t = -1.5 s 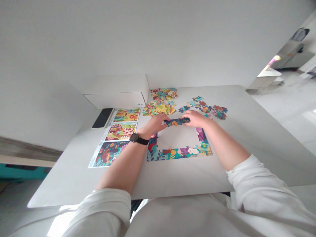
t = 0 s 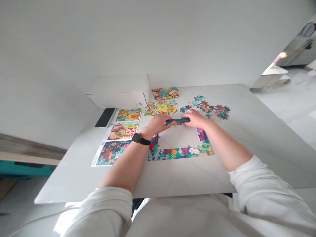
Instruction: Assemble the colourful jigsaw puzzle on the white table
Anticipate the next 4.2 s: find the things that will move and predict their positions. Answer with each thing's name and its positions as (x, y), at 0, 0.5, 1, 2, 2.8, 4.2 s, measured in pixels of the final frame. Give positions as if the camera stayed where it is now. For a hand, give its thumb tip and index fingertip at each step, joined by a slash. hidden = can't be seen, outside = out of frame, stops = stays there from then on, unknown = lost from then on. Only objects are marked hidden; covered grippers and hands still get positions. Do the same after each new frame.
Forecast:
dark blue strip of joined puzzle pieces: (177, 122) (180, 122) (181, 121) (184, 119) (174, 122) (170, 124)
left hand: (170, 126)/(172, 120) (173, 125)/(175, 120) (178, 126)/(179, 118) (180, 123)/(185, 116) (154, 121)/(156, 118) (153, 128)/(158, 119)
right hand: (183, 124)/(181, 120) (188, 124)/(185, 119) (187, 124)/(185, 119) (188, 124)/(185, 118) (182, 124)/(178, 121) (174, 127)/(171, 123)

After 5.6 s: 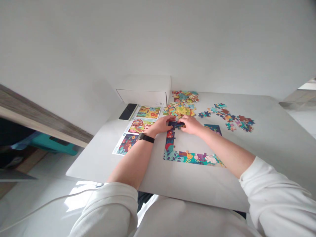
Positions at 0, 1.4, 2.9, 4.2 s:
dark blue strip of joined puzzle pieces: (180, 124) (186, 125) stops
left hand: (171, 127)/(176, 118) (175, 124)/(177, 123) (170, 119)/(170, 121) unknown
right hand: (181, 128)/(177, 123) (194, 128)/(191, 123) (213, 114)/(210, 112) (232, 114)/(230, 112)

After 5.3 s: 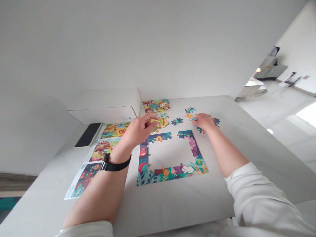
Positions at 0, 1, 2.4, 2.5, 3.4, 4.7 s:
dark blue leafy edge puzzle piece: (178, 120) (178, 120) (179, 121) (179, 121) hidden (170, 131)
left hand: (157, 123)/(157, 122) (160, 125)/(161, 122) (172, 123)/(175, 113) (173, 121)/(174, 111) (184, 113)/(187, 105) (167, 129)/(169, 121)
right hand: (192, 121)/(193, 119) (194, 112)/(192, 114) (182, 123)/(179, 117) (182, 123)/(179, 116) (194, 114)/(190, 111) (175, 122)/(172, 122)

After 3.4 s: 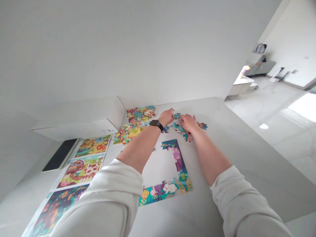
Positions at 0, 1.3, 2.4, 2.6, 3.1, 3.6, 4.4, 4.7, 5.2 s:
dark blue leafy edge puzzle piece: hidden (138, 161) (142, 155) (146, 150) (154, 151) stops
left hand: (172, 119)/(174, 111) (145, 145)/(147, 134) (148, 140)/(148, 140) (142, 138)/(146, 135) (151, 151)/(155, 146) (149, 150)/(156, 146) (148, 151)/(158, 148) stops
right hand: (181, 120)/(178, 117) (153, 135)/(153, 135) (156, 148)/(149, 142) (159, 146)/(154, 141) (164, 147)/(160, 145) (163, 148)/(160, 147) (168, 146)/(163, 143) stops

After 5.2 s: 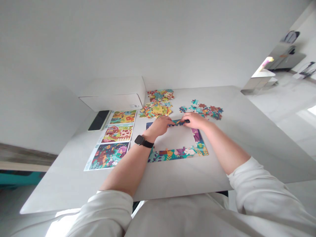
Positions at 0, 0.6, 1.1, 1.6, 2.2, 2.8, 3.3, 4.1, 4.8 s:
orange and brown puzzle piece: hidden hidden hidden hidden hidden hidden (208, 110) (213, 107) (177, 119)
left hand: (166, 125)/(175, 125) (167, 125)/(176, 125) (168, 125)/(175, 125) (169, 122)/(171, 115) (165, 112)/(168, 108) (166, 113)/(170, 108) (169, 115)/(172, 110) (152, 102)/(153, 100) (171, 116)/(171, 117)
right hand: (184, 124)/(180, 123) (182, 124)/(179, 123) (182, 123)/(179, 125) (193, 111)/(190, 110) (197, 113)/(198, 111) (206, 106)/(205, 105) (204, 114)/(205, 111) (214, 108)/(212, 105) (177, 116)/(177, 112)

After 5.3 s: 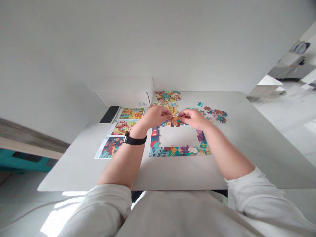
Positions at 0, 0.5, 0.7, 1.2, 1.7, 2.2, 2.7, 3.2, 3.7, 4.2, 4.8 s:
orange and brown puzzle piece: (175, 122) (175, 123) (172, 123) (175, 132) (172, 143) stops
left hand: (172, 117)/(172, 119) (171, 119)/(171, 120) (169, 119)/(169, 120) (168, 129)/(169, 128) (170, 146)/(171, 137) (169, 146)/(170, 142) (168, 145)/(171, 142) (168, 144)/(171, 141) (161, 142)/(171, 145) (160, 145)/(172, 148) (171, 122)/(176, 121)
right hand: (177, 120)/(177, 119) (178, 124)/(176, 119) (178, 128)/(175, 122) (179, 137)/(177, 133) (174, 146)/(174, 143) (176, 146)/(174, 143) (176, 145)/(173, 142) (176, 145)/(173, 142) (179, 142)/(172, 145) (181, 142)/(175, 146) (201, 121)/(197, 120)

